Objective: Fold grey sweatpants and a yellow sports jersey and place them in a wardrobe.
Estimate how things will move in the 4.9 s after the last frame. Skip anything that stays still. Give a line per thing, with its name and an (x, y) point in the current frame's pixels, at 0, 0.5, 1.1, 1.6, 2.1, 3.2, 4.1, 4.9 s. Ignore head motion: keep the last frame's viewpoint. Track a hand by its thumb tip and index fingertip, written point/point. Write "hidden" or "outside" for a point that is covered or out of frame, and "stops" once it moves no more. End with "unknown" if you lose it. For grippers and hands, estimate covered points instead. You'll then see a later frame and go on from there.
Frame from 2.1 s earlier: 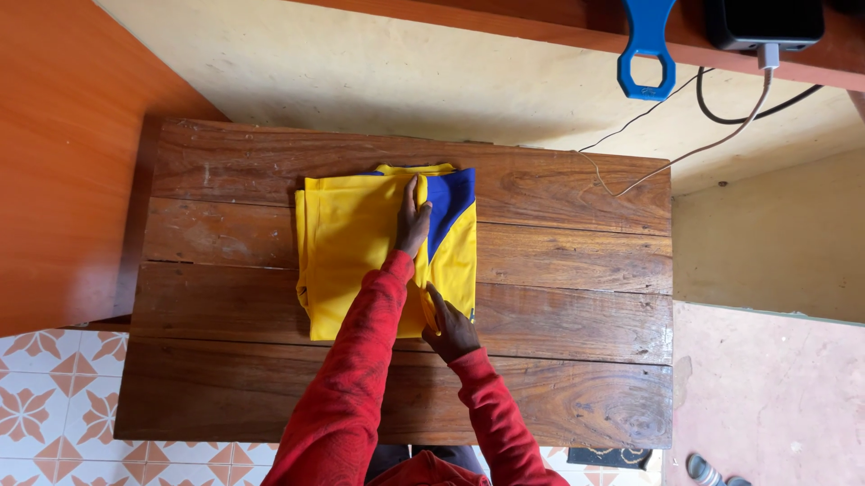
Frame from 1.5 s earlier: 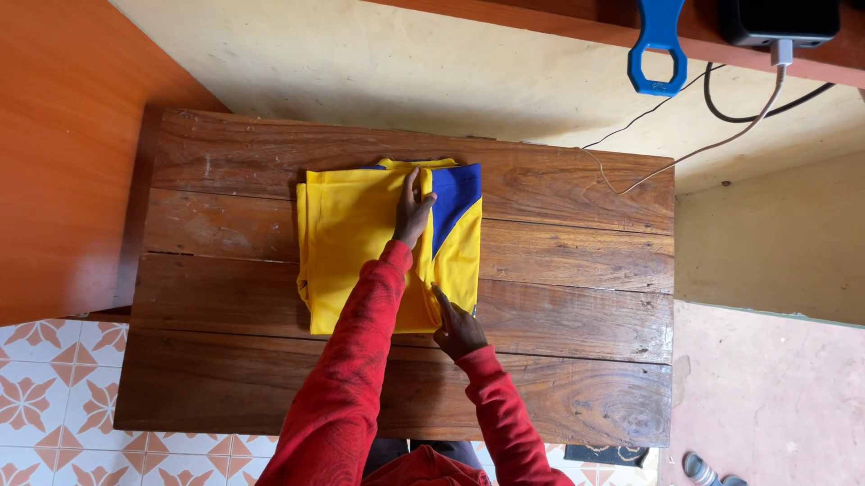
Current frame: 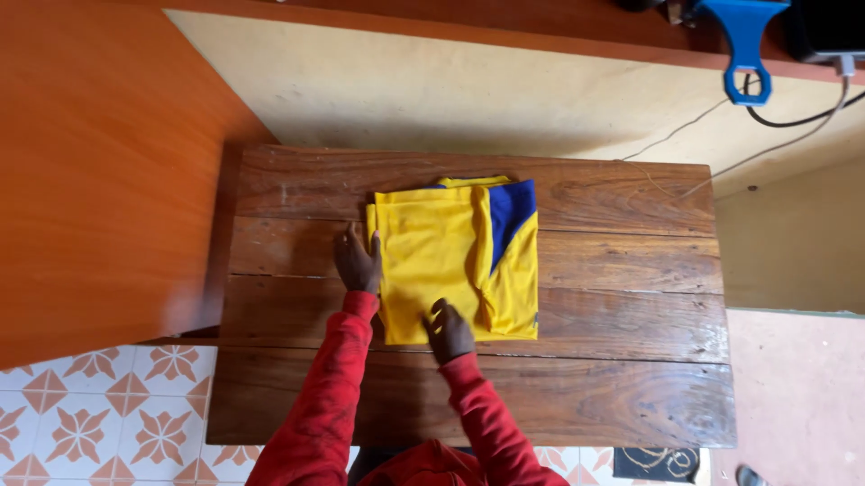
yellow and blue sports jersey: (454, 262) (455, 255) (479, 254) (482, 252) (479, 254) (478, 257) (477, 259) (480, 242)
left hand: (376, 231)/(352, 217) (382, 213)/(370, 216) (431, 192)/(420, 193) (473, 196)/(459, 186) (464, 193)/(466, 186) (465, 281)/(469, 254) (422, 290)/(457, 283) (425, 266)/(444, 251)
right hand: (420, 315)/(436, 308) (385, 324)/(399, 312) (443, 313)/(453, 301) (465, 313)/(474, 302) (458, 309)/(468, 299) (530, 289)/(528, 280) (530, 299)/(516, 291) (535, 268)/(528, 262)

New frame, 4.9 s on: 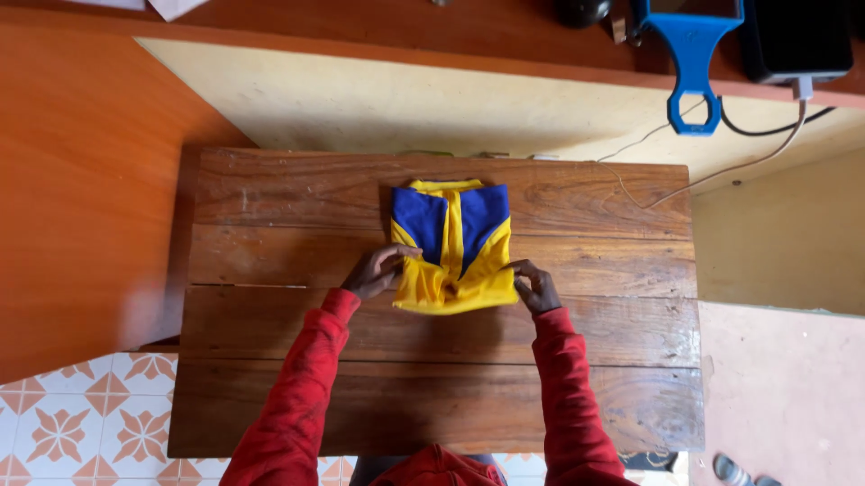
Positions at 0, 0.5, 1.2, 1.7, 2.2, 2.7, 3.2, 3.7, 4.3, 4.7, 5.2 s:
yellow and blue sports jersey: (451, 248) (453, 220) (447, 209) (449, 209) (444, 256) (434, 283) (415, 310) (351, 373) outside outside outside
left hand: (394, 273)/(413, 259) (412, 222)/(403, 223) (404, 215)/(385, 204) (472, 226)/(447, 184) (468, 285)/(441, 238) (459, 288)/(431, 258) (435, 309)/(427, 280) (342, 360)/(364, 329) outside outside outside
right hand: (508, 275)/(501, 268) (502, 226)/(510, 217) (501, 206)/(507, 201) (500, 213)/(511, 195) (495, 262)/(510, 246) (487, 298)/(483, 294) (443, 337)/(438, 312) (316, 454)/(316, 409) outside/(207, 481) outside outside

